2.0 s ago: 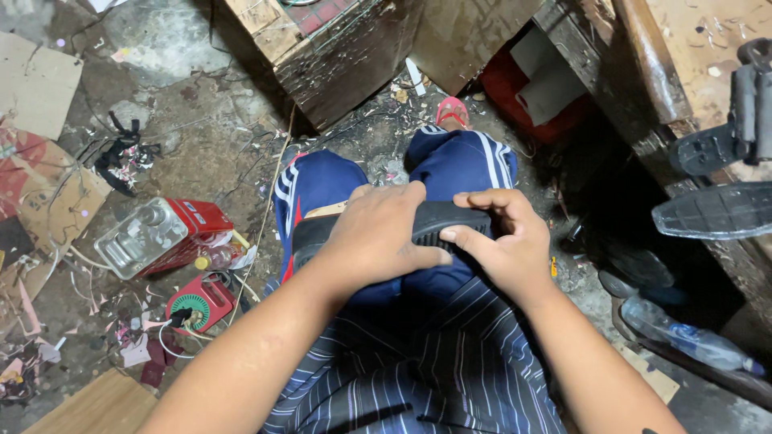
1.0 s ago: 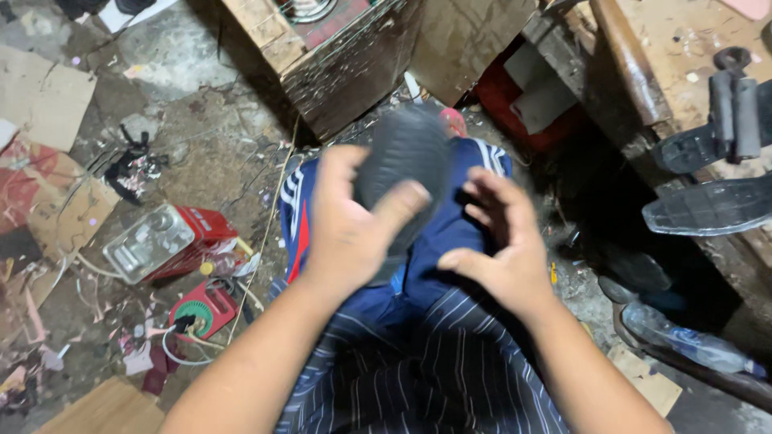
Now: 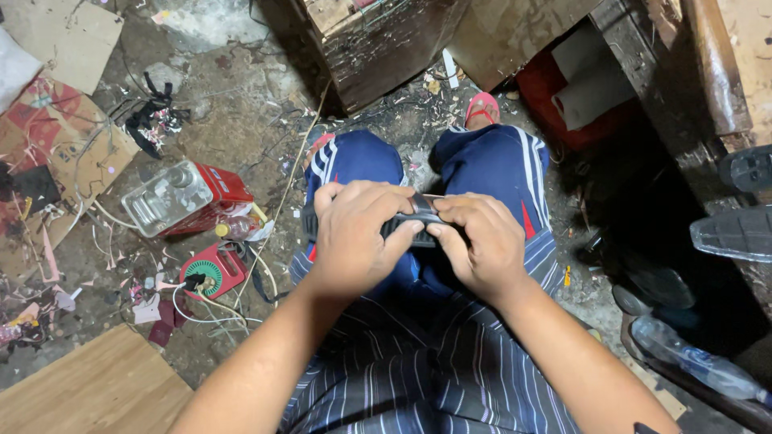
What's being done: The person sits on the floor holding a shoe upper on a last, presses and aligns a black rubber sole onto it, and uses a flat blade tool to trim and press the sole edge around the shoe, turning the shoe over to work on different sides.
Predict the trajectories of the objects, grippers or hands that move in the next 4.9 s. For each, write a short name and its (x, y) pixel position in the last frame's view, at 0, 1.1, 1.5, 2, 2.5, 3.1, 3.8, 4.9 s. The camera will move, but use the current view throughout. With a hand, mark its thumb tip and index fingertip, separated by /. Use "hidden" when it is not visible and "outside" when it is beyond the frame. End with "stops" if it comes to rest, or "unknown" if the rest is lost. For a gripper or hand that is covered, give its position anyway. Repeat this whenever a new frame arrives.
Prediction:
black shoe with rubber sole on a last: (416, 219) (431, 228) (431, 228) (429, 224) (423, 231) (385, 228) (378, 228) (375, 241)
left hand: (416, 227)/(407, 213) (435, 245)/(428, 214) (441, 245)/(429, 221) (440, 236)/(428, 217) (396, 247)/(389, 204) (383, 237)/(369, 218) (357, 242)/(344, 210) (378, 269)/(357, 222)
right hand: (432, 225)/(446, 216) (455, 250)/(473, 222) (451, 247)/(474, 225) (454, 244)/(458, 207) (448, 253)/(457, 213) (402, 234)/(414, 215) (402, 249)/(404, 214) (402, 263)/(385, 217)

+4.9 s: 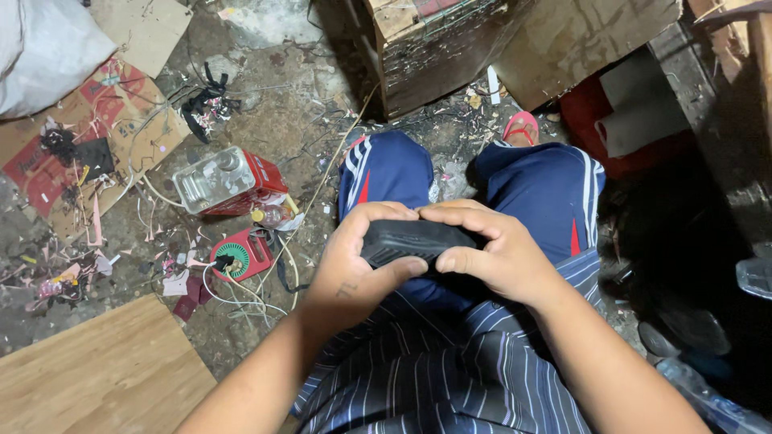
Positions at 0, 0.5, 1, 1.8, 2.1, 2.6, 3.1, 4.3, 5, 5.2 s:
black shoe with rubber sole on a last: (416, 242) (439, 250) (457, 256) (519, 292) (531, 305) (555, 250) (523, 248) (477, 241) (473, 194) (472, 191)
cobbler's hammer with wooden handle: (760, 36) (760, 36) (760, 36) (760, 36) (760, 36) (760, 36) (760, 36) (760, 36) outside outside
left hand: (417, 269)/(402, 221) (449, 279)/(438, 224) (460, 304)/(459, 229) (543, 345)/(542, 267) (546, 355)/(546, 271) (474, 303)/(473, 232) (460, 284)/(454, 224) (442, 261)/(434, 218) (423, 166)/(415, 162) (427, 159)/(420, 159)
right hand: (440, 267)/(427, 220) (464, 269)/(464, 229) (465, 288)/(481, 235) (545, 321)/(558, 297) (554, 326)/(579, 295) (657, 234)/(661, 204) (622, 245)/(624, 213) (516, 266)/(549, 219) (762, 123)/outside (640, 238)/(641, 225)

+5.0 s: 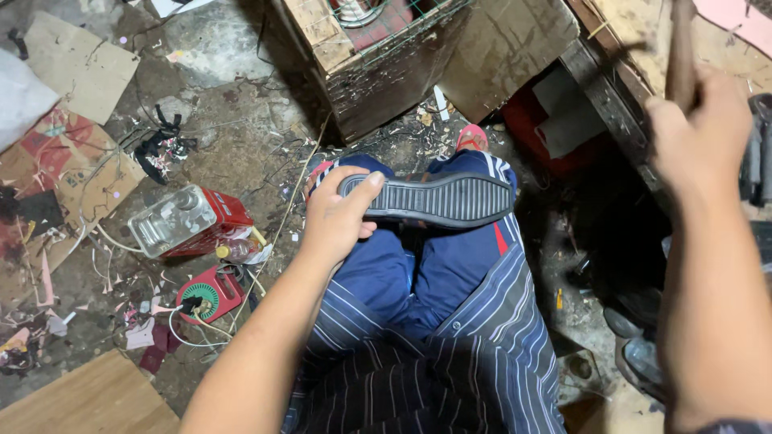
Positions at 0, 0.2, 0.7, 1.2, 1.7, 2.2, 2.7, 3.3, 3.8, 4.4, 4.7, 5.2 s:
black shoe with rubber sole on a last: (428, 200) (427, 198) (422, 198) (425, 200) (400, 252) (390, 250) (381, 241) (382, 239) (378, 238) (388, 237) stops
cobbler's hammer with wooden handle: (682, 60) (654, 234) (508, 226) (529, 227) (570, 280) (456, 241) (435, 218) (427, 221) (409, 177) (418, 170) (432, 153) (417, 134)
left hand: (378, 179)/(371, 177) (381, 172)/(376, 174) (380, 176)/(376, 176) (388, 199)/(363, 166) (374, 219)/(379, 192) (372, 217)/(377, 197) (372, 209)/(372, 185) (380, 208)/(375, 191) (380, 207)/(372, 192) (379, 174)/(377, 189) (364, 161)/(368, 186) (363, 163)/(366, 185)
right hand: (658, 112)/(676, 92) (568, 218)/(569, 208) (477, 260)/(494, 249) (508, 269)/(526, 256) (551, 287)/(554, 292) (458, 243)/(463, 257) (436, 235)/(448, 243) (423, 238)/(440, 239) (416, 212)/(442, 233) (425, 192)/(442, 204) (436, 184)/(449, 199) (429, 165)/(442, 181)

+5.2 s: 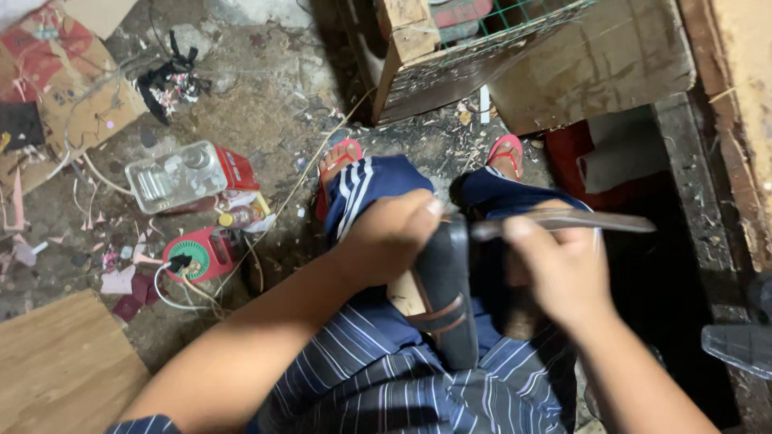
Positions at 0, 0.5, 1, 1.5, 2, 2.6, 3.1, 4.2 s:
black shoe with rubber sole on a last: (440, 287) (450, 303) (480, 355) (494, 387) (431, 306) (421, 276) (426, 336) (380, 263)
cobbler's hammer with wooden handle: (543, 229) (558, 282) (662, 413) (653, 393) (555, 294) (524, 213) (557, 318) (486, 307)
left hand: (432, 205)/(425, 224) (460, 313)/(448, 262) (496, 404)/(488, 310) outside/(509, 338) (436, 222)/(455, 218) (433, 216)/(444, 193) (448, 382)/(444, 326) (381, 291)/(389, 258)
right hand: (506, 224)/(512, 242) (515, 286)/(521, 293) (592, 399)/(614, 409) (568, 391)/(591, 401) (490, 287)/(524, 302) (460, 225)/(497, 238) (513, 334)/(530, 340) (436, 321)/(457, 328)

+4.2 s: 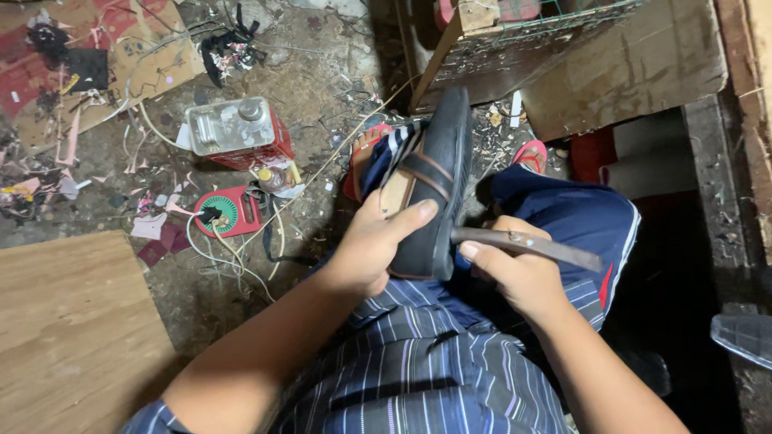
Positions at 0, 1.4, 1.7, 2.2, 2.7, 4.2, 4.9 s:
black shoe with rubber sole on a last: (428, 187) (442, 150) (438, 152) (440, 132) (448, 149) (432, 219) (444, 219)
cobbler's hammer with wooden handle: (516, 244) (510, 220) (511, 204) (528, 185) (496, 237) (513, 213) (562, 205)
left hand: (427, 209)/(435, 187) (437, 190)/(412, 164) (433, 182)/(419, 162) (440, 169)/(437, 146) (439, 206)/(416, 163) (445, 128)/(450, 152) (464, 124)/(466, 143)
right hand: (468, 252)/(486, 263) (460, 208)/(492, 222) (466, 210)/(482, 222) (480, 191)/(498, 200) (458, 248)/(483, 215) (465, 239)/(486, 238) (486, 209)/(508, 214)

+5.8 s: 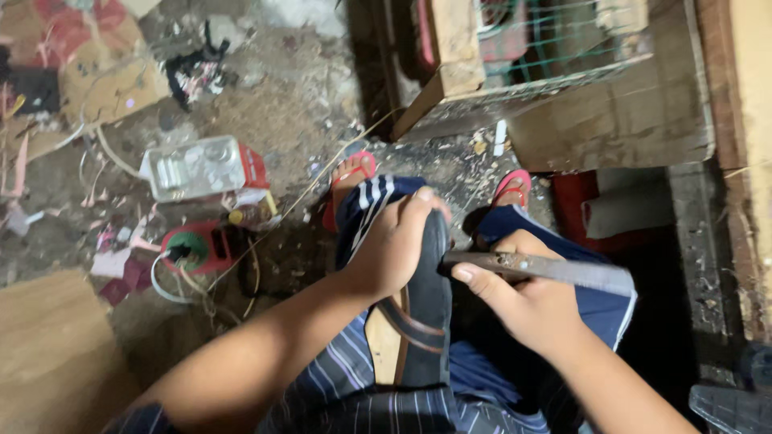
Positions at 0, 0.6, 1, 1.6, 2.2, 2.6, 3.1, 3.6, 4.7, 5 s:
black shoe with rubber sole on a last: (420, 301) (424, 300) (481, 331) (486, 381) (400, 351) (413, 256) (417, 253) (480, 307) (483, 286) (480, 284)
cobbler's hammer with wooden handle: (525, 265) (518, 201) (586, 319) outside outside (505, 403) (522, 357) (575, 405) (600, 332) (582, 285)
left hand: (421, 193)/(443, 224) (430, 197)/(444, 213) (503, 376)/(500, 276) (489, 400)/(535, 367) (391, 338)/(421, 348) (428, 275)/(432, 260) (433, 284)/(424, 250) (439, 239)/(444, 205) (471, 221)/(447, 202) (472, 218)/(450, 202)
right hand: (462, 270)/(489, 272) (465, 236)/(491, 236) (565, 329)/(563, 329) (548, 433)/outside outside (457, 372)/(479, 381) (460, 352)/(484, 355) (540, 401)/(586, 384) (543, 336)/(574, 339) (523, 308)/(552, 307)

